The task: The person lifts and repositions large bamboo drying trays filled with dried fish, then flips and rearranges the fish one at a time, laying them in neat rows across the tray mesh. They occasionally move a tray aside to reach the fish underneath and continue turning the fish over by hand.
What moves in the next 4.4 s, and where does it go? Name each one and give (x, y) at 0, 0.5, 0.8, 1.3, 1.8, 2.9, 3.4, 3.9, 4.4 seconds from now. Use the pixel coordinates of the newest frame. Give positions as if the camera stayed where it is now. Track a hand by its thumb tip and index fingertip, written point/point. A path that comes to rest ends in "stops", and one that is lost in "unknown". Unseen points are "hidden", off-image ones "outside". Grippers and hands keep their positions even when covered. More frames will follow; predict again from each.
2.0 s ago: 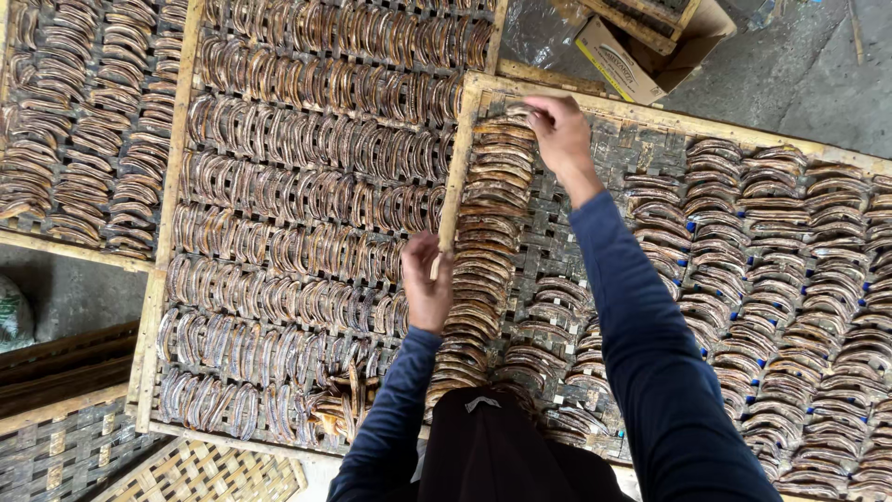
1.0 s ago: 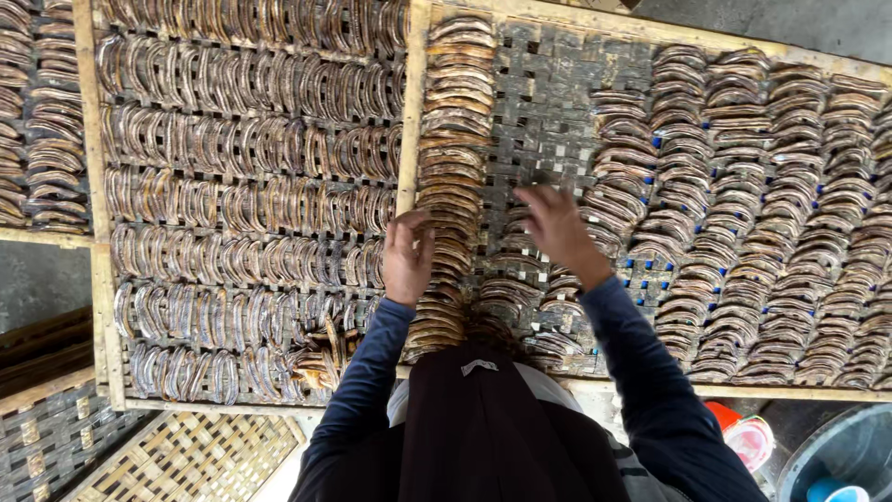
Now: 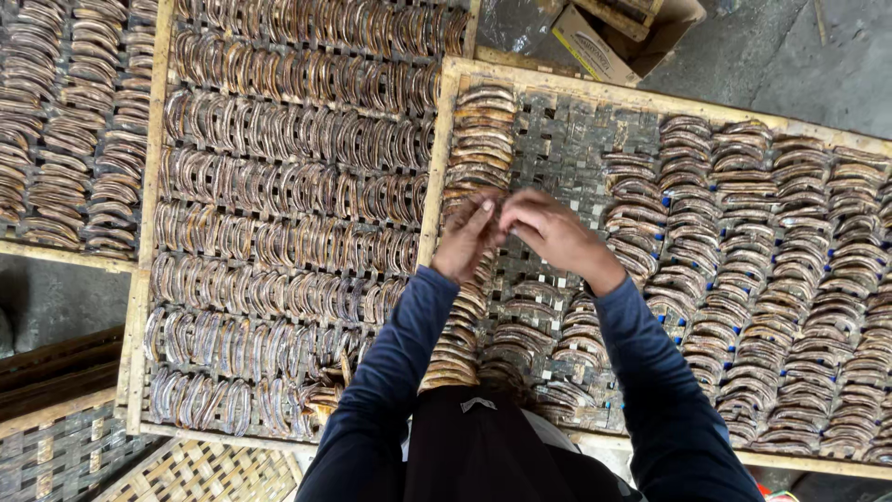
curved brown dried strip: (498, 204) (479, 89) (479, 81) (480, 85) hidden hidden hidden hidden hidden
curved brown dried strip: hidden hidden hidden (416, 240) (402, 292) (440, 396) (473, 369) (480, 365) (496, 375)
left hand: (485, 202)/(498, 194) (465, 96)/(462, 78) (445, 123)/(447, 113) (402, 246)/(405, 237) (395, 296)/(391, 286) (432, 364)/(432, 362) (456, 344)/(449, 333) (469, 339)/(460, 329) (470, 344)/(467, 332)
right hand: (510, 230)/(509, 225) (501, 80)/(500, 70) (503, 94)/(495, 88) (505, 97)/(489, 81) (566, 269)/(565, 259) (485, 340)/(476, 338) (488, 347)/(477, 343) (491, 346)/(492, 340) (481, 317)/(468, 297)

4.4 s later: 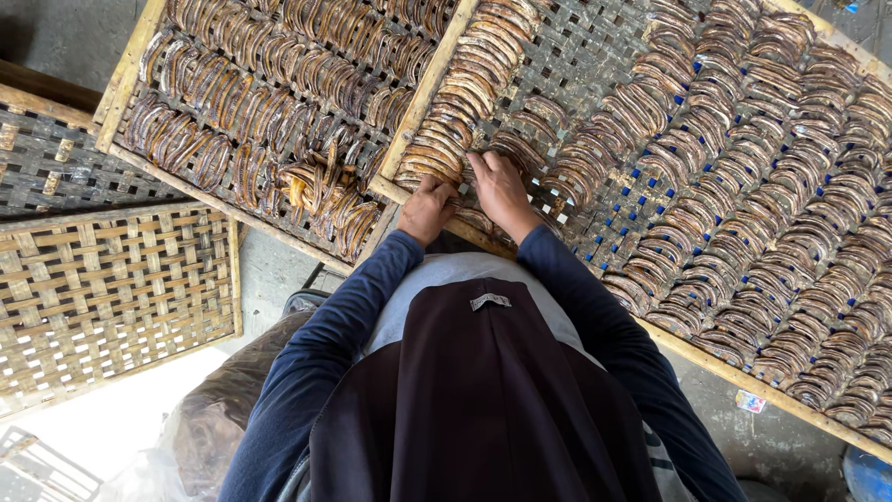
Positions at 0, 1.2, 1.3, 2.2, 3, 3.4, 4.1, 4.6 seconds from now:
curved brown dried strip: (488, 162) (476, 201) stops
left hand: (455, 209)/(455, 195) (464, 201)/(464, 188) (464, 204)/(461, 191) (466, 189)/(473, 179) (463, 186)/(474, 166) (462, 192)/(470, 170) (450, 172)/(449, 160) (442, 166)/(438, 158)
right hand: (475, 177)/(469, 148) (497, 208)/(492, 202) (499, 211)/(492, 205) (492, 205)/(494, 199) (497, 203)/(500, 197) (496, 207)/(494, 201) (497, 157)/(502, 130) (504, 148)/(498, 143)

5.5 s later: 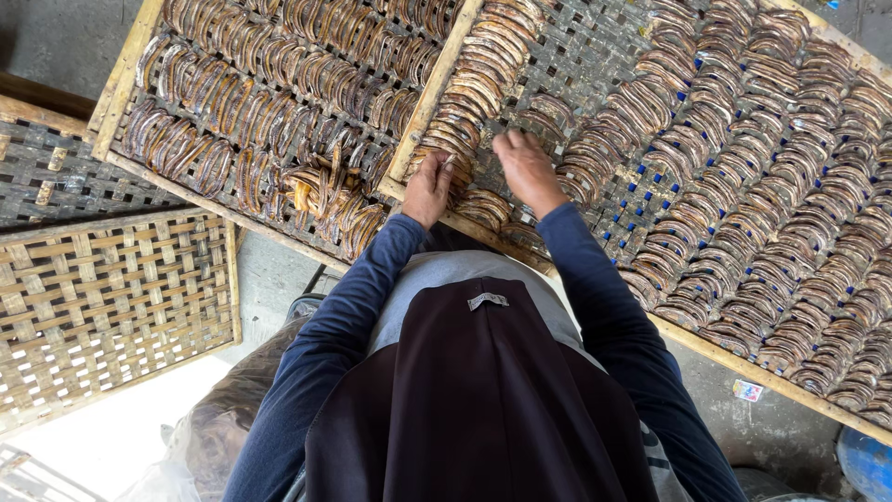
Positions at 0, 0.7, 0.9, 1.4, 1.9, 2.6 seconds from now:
curved brown dried strip: (514, 144) (485, 172) (488, 175) (491, 176) (488, 176) (495, 183)
left hand: (450, 163)/(447, 154) (471, 181)/(467, 168) (477, 189)/(475, 177) (476, 185)/(481, 166) (467, 173)/(471, 158) (466, 181)/(474, 169)
right hand: (508, 151)/(497, 141) (511, 203)/(508, 199) (517, 205)/(511, 203) (506, 191)/(506, 174) (510, 184)/(503, 174) (521, 172)/(515, 168)

